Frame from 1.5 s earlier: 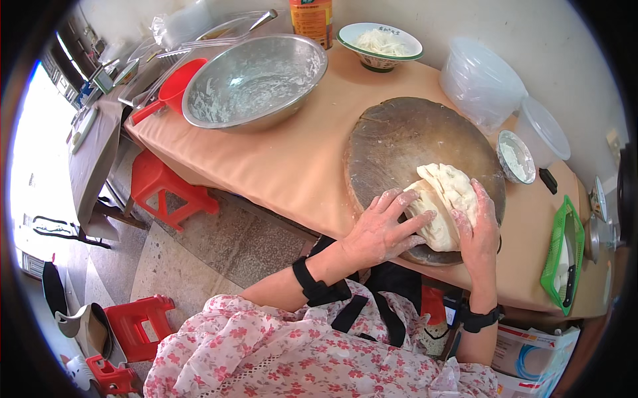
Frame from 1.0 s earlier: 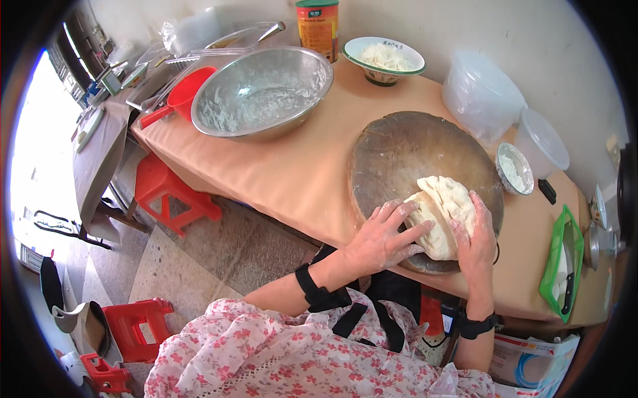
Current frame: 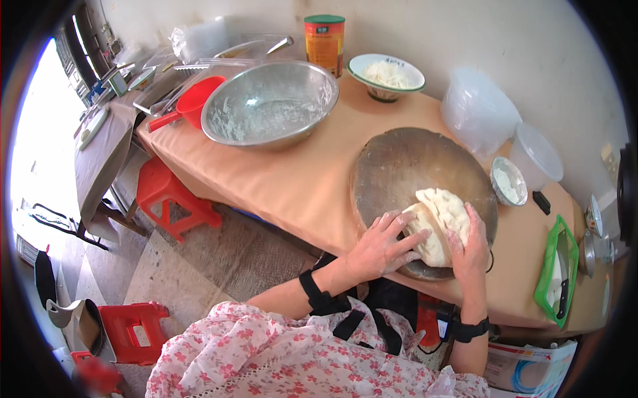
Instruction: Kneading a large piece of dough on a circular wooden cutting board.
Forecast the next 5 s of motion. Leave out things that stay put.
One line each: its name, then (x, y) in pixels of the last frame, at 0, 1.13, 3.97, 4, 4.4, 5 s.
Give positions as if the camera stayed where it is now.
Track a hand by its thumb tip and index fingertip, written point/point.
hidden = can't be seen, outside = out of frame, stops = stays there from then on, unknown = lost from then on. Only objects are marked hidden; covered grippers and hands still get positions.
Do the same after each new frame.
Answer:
large lump of pale dough: (437, 226) (438, 225) (428, 212) (427, 213) (429, 212) (414, 209)
left hand: (409, 256)/(428, 231) (411, 254)/(427, 231) (408, 237)/(415, 218) (405, 236)/(413, 217) (401, 236)/(415, 219) (401, 239)/(415, 222)
right hand: (450, 231)/(469, 205) (451, 230)/(467, 207) (521, 264)/(541, 241) (529, 268)/(549, 246) (464, 187)/(471, 171) (419, 217)/(435, 187)

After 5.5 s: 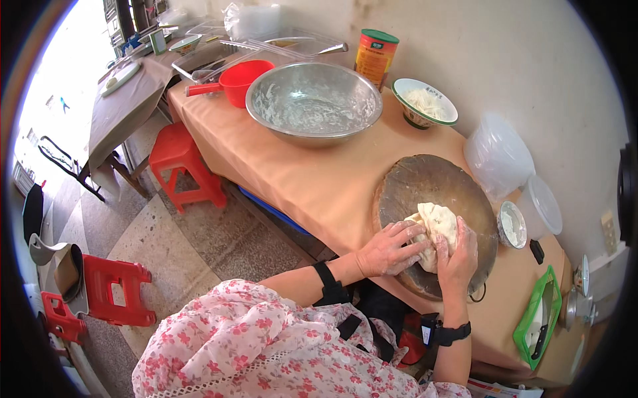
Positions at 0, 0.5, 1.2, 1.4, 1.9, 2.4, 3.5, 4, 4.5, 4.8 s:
large lump of pale dough: (433, 234) (431, 231) (431, 233) (431, 233) (432, 213) (435, 225) (434, 225) (430, 241) (421, 244) (426, 240)
left hand: (413, 256)/(428, 242) (411, 254)/(427, 238) (413, 242)/(429, 230) (413, 243)/(429, 232) (413, 230)/(425, 217) (418, 244)/(429, 230) (409, 245)/(424, 232) (461, 226)/(470, 210) (415, 273)/(429, 254) (421, 260)/(437, 236)
right hand: (439, 237)/(458, 218) (440, 233)/(460, 216) (444, 224)/(463, 210) (442, 226)/(462, 211) (441, 211)/(460, 196) (448, 225)/(463, 210) (447, 213)/(457, 203) (443, 245)/(458, 225) (426, 270)/(442, 247) (428, 259)/(447, 237)

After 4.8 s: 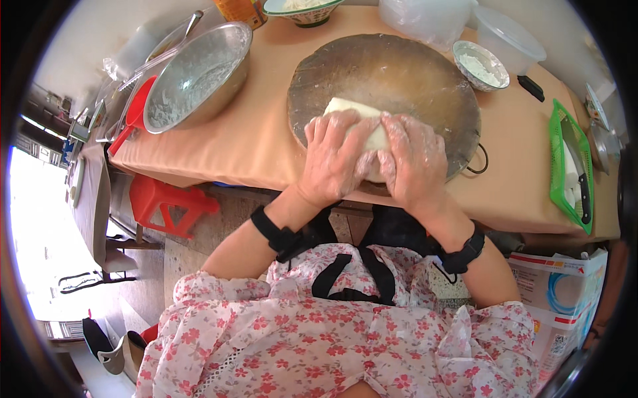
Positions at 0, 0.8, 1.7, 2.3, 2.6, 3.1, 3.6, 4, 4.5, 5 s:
large lump of pale dough: (363, 131) (381, 116) (386, 112) (379, 130) (372, 142) (381, 144) (381, 145) (381, 147) (380, 138) (388, 128)
left hand: (373, 157)/(373, 120) (390, 77)/(385, 69) (399, 80)/(398, 74) (377, 132)/(373, 100) (364, 179)/(374, 133) (365, 180)/(370, 129) (368, 183)/(372, 132) (369, 185)/(373, 132) (361, 169)/(367, 110) (375, 155)/(365, 100)
right hand: (379, 152)/(386, 115) (396, 83)/(408, 88) (404, 79)/(415, 89) (399, 154)/(404, 106) (396, 180)/(399, 135) (443, 130)/(446, 107) (440, 138)/(433, 130) (436, 144)/(431, 135) (429, 150)/(425, 136) (433, 149)/(435, 131)

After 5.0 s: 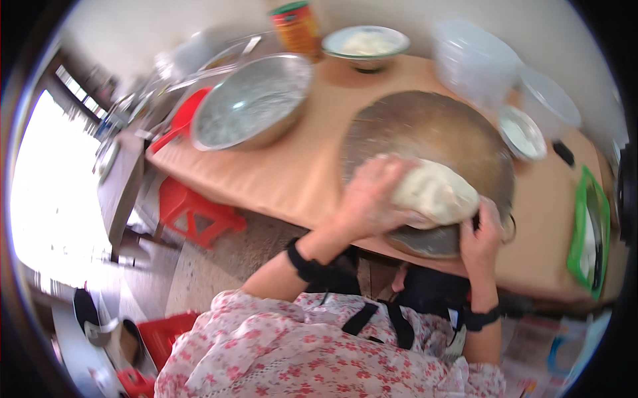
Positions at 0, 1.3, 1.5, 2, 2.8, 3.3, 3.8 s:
left hand: (414, 216)/(415, 163) (421, 222)/(421, 168) (420, 220)/(421, 167) (422, 221)/(420, 167) (418, 220)/(415, 166) (414, 223)/(411, 168) (410, 218)/(438, 166)

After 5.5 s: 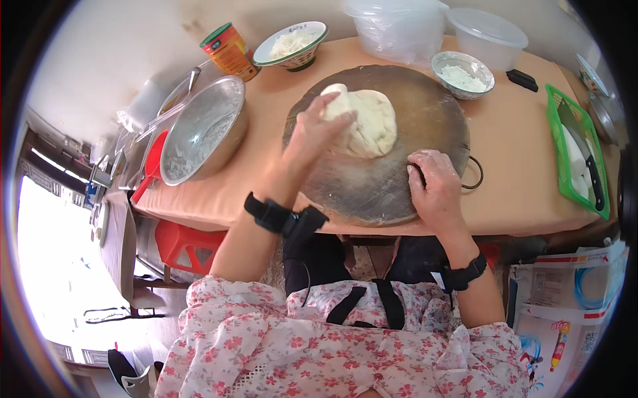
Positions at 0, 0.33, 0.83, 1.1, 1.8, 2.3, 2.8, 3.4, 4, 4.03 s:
large lump of pale dough: (361, 122) (365, 150) (375, 137) (362, 83) (425, 96) (404, 135) (368, 160) (362, 156) (371, 154) (372, 154)
left hand: (351, 114)/(337, 95) (328, 190)/(335, 135) (359, 164)/(371, 113) (369, 83)/(350, 54) (425, 119)/(442, 89) (387, 169)/(413, 138) (385, 188)/(395, 158) (391, 192)/(394, 166) (389, 181)/(380, 142) (390, 182)/(380, 142)
right hand: (413, 169)/(414, 161) (419, 170)/(418, 159) (419, 171)/(421, 144) (413, 173)/(416, 148) (406, 178)/(408, 154) (414, 193)/(404, 178) (451, 154)/(439, 140) (384, 156)/(376, 144) (406, 162)/(400, 141) (406, 159)/(399, 139)

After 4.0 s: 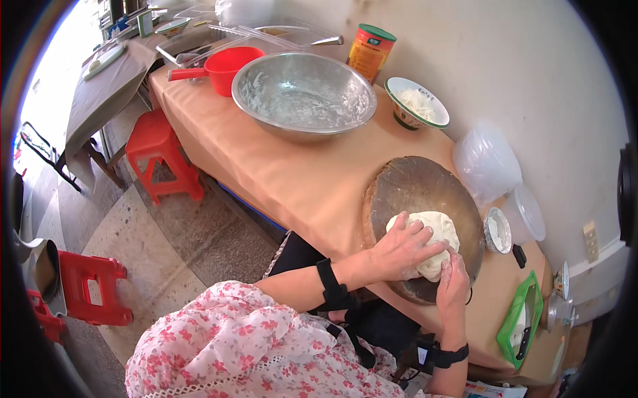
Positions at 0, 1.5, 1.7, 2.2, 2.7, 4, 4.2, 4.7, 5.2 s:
large lump of pale dough: (427, 242) (424, 244) (422, 245) (415, 246) (422, 247) (418, 253) (422, 247) stops
left hand: (422, 268)/(444, 242) (400, 272)/(428, 253) (397, 272)/(423, 253) (391, 276)/(413, 254) (402, 276)/(427, 260) (401, 275)/(431, 267) (402, 275)/(430, 265) (401, 270)/(429, 262) (400, 268)/(427, 260)
right hand: (446, 262)/(448, 246) (502, 254)/(501, 249) (499, 245)/(499, 240) (484, 246)/(482, 238) (497, 231)/(496, 228) (417, 227)/(412, 222) (438, 222)/(433, 218) (440, 256)/(435, 251) (446, 266)/(441, 252)

